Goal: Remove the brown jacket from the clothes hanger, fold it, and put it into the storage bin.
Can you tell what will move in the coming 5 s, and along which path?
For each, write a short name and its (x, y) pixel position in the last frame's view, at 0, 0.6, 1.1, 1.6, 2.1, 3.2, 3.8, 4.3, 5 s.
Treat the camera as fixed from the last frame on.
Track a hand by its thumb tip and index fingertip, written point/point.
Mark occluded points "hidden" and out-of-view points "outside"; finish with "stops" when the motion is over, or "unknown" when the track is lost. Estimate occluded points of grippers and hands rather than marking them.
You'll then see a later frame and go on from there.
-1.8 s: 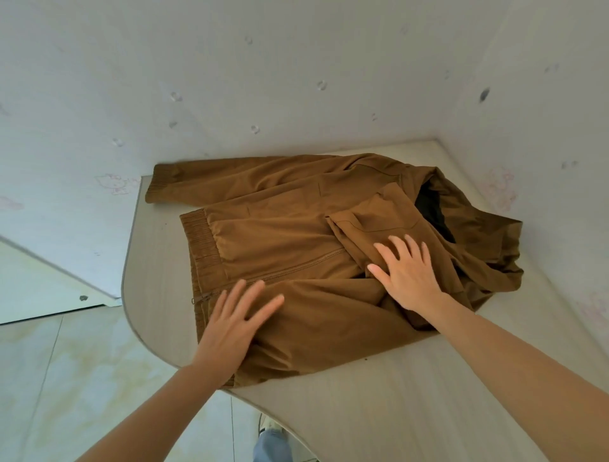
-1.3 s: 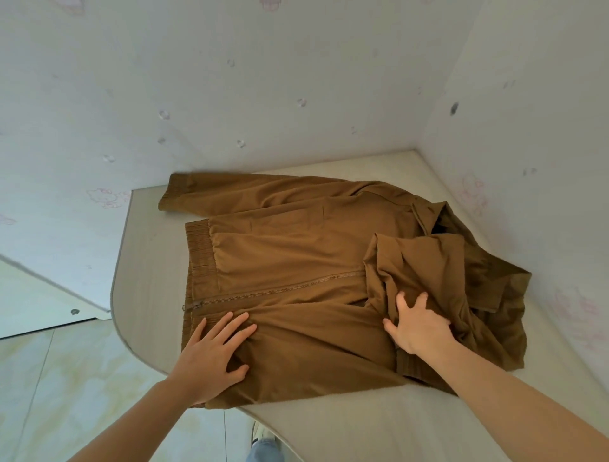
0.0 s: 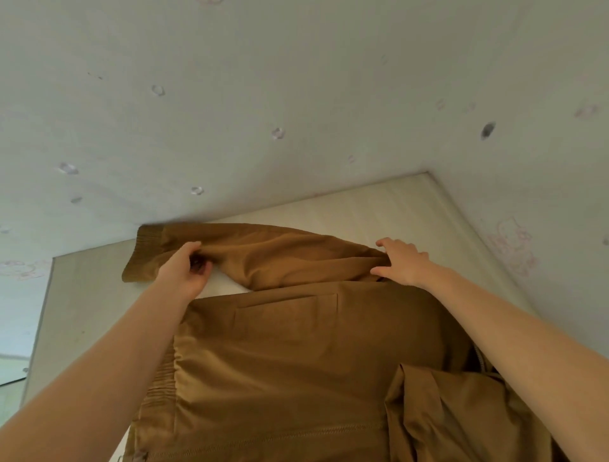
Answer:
brown jacket: (314, 381) (333, 374) (359, 387) outside outside outside outside outside outside
left hand: (204, 241)/(201, 243) (277, 232)/(260, 218) (339, 286)/(328, 286) (321, 407)/(337, 408) (236, 399)/(249, 396) (315, 305)/(297, 302) (334, 283)/(330, 269) (433, 398)/(427, 376) outside
right hand: (370, 268)/(377, 248) (387, 229)/(392, 242) (409, 221)/(409, 214) (488, 365)/(487, 353) (517, 414)/(522, 396) (468, 444)/(479, 446) (426, 397)/(410, 378) (515, 340)/(456, 367) outside

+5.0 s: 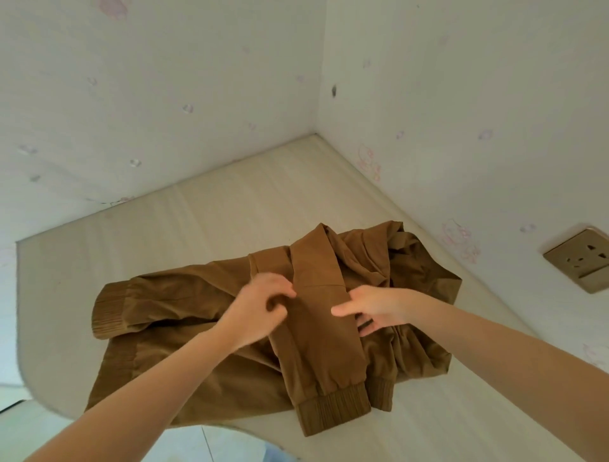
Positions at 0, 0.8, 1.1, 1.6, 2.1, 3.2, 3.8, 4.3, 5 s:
brown jacket: (285, 333) (286, 323) (287, 320) (285, 326) (280, 302) (282, 290) (285, 301) (288, 308) (284, 290)
left hand: (283, 302)/(298, 289) (262, 319)/(261, 312) (299, 260)/(280, 256) (267, 303)/(261, 281) (280, 319)/(291, 282) (287, 310)/(280, 264) (213, 347)/(236, 335) (215, 366)/(253, 348) (221, 293)/(228, 299)
right hand: (329, 315)/(334, 304) (353, 282)/(365, 284) (365, 286)/(370, 257) (358, 312)/(375, 289) (351, 262)/(351, 239) (308, 275)/(329, 253) (356, 325)/(369, 335) (343, 365)/(350, 363) (374, 298)/(363, 310)

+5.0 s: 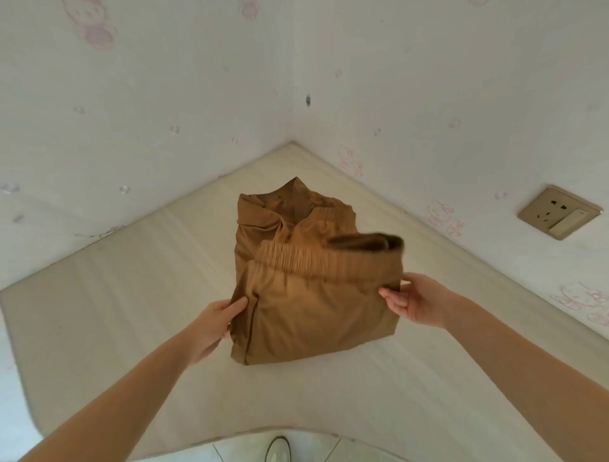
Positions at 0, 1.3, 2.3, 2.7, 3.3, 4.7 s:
brown jacket: (309, 286) (321, 317) (321, 244) (320, 251) (329, 268) outside
left hand: (250, 299)/(254, 306) (255, 323)/(246, 290) (282, 215)/(257, 216) (285, 227)/(266, 236) (288, 236)/(276, 244) outside
right hand: (393, 277)/(386, 289) (390, 324)/(382, 294) (375, 232)/(388, 245) (369, 232)/(385, 254) (380, 259)/(383, 278) outside

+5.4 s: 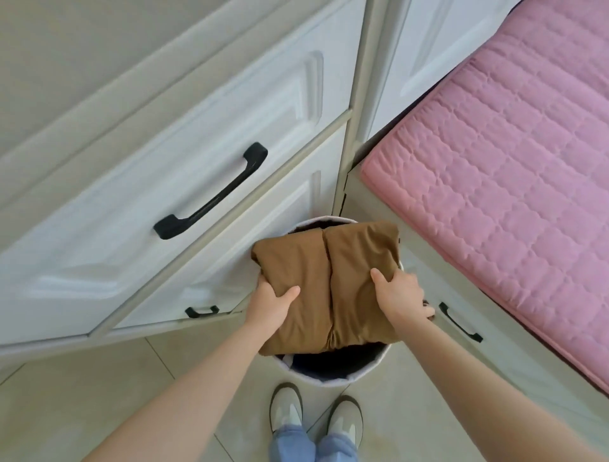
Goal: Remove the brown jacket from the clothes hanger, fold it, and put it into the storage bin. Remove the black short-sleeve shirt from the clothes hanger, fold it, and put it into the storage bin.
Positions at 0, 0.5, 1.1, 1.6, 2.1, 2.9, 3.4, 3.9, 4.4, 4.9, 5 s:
left hand: (299, 283)/(277, 272) (288, 287)/(270, 275) (293, 300)/(273, 278) (325, 293)/(334, 268) unknown
right hand: (377, 267)/(386, 277) (361, 271)/(367, 276) (344, 292)/(372, 273) (438, 307)/(432, 280) unknown

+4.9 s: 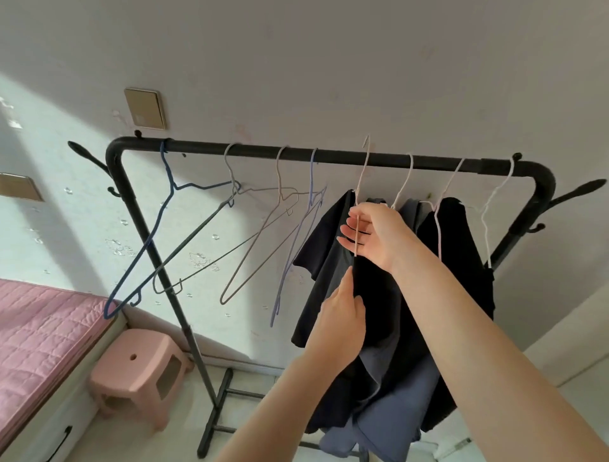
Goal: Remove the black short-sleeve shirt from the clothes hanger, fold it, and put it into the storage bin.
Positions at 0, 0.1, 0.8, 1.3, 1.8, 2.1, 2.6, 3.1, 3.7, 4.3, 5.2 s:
black short-sleeve shirt: (338, 291) (344, 292) (391, 372) (407, 388) (380, 382) (340, 384) (287, 380) (284, 375) (264, 386) outside hidden
pale pink wire hanger: (357, 219) (361, 212) (430, 267) (445, 286) (419, 263) (400, 261) (368, 242) (341, 240) (341, 240) (341, 240) hidden
left hand: (357, 292)/(358, 258) (364, 283)/(363, 251) (383, 236)/(376, 230) (367, 243)/(375, 248) (347, 246)/(350, 251) (348, 281)/(348, 284) (291, 278)/(308, 280) (284, 293)/(287, 289) (236, 336)/(235, 334) unknown
right hand: (349, 213)/(345, 216) (354, 204)/(351, 205) (436, 233)/(472, 291) (472, 273)/(502, 312) (463, 238)/(502, 281) (400, 229)/(400, 230) (365, 201)/(364, 201) (363, 227)/(366, 231) (271, 409)/(288, 363) outside unknown

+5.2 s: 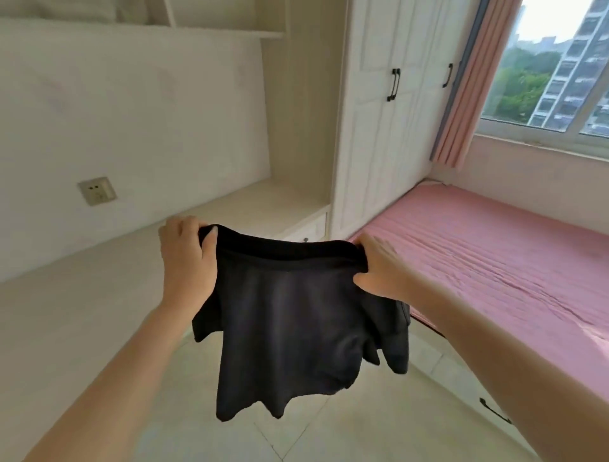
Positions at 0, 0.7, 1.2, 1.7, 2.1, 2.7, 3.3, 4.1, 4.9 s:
black short-sleeve shirt: (290, 319) (158, 281) (115, 306) (52, 343) (44, 354) (4, 361) (3, 368) (15, 354) outside
left hand: (209, 228)/(207, 230) (64, 245)/(41, 253) outside outside outside outside outside (124, 330)/(77, 339) (50, 398)/(32, 440)
right hand: (360, 272)/(353, 250) (212, 189)/(203, 197) (120, 203)/(133, 207) (81, 222)/(77, 223) (66, 265)/(70, 263) (28, 293)/(15, 288) (71, 278)/(59, 271) (61, 261)/(81, 260) outside

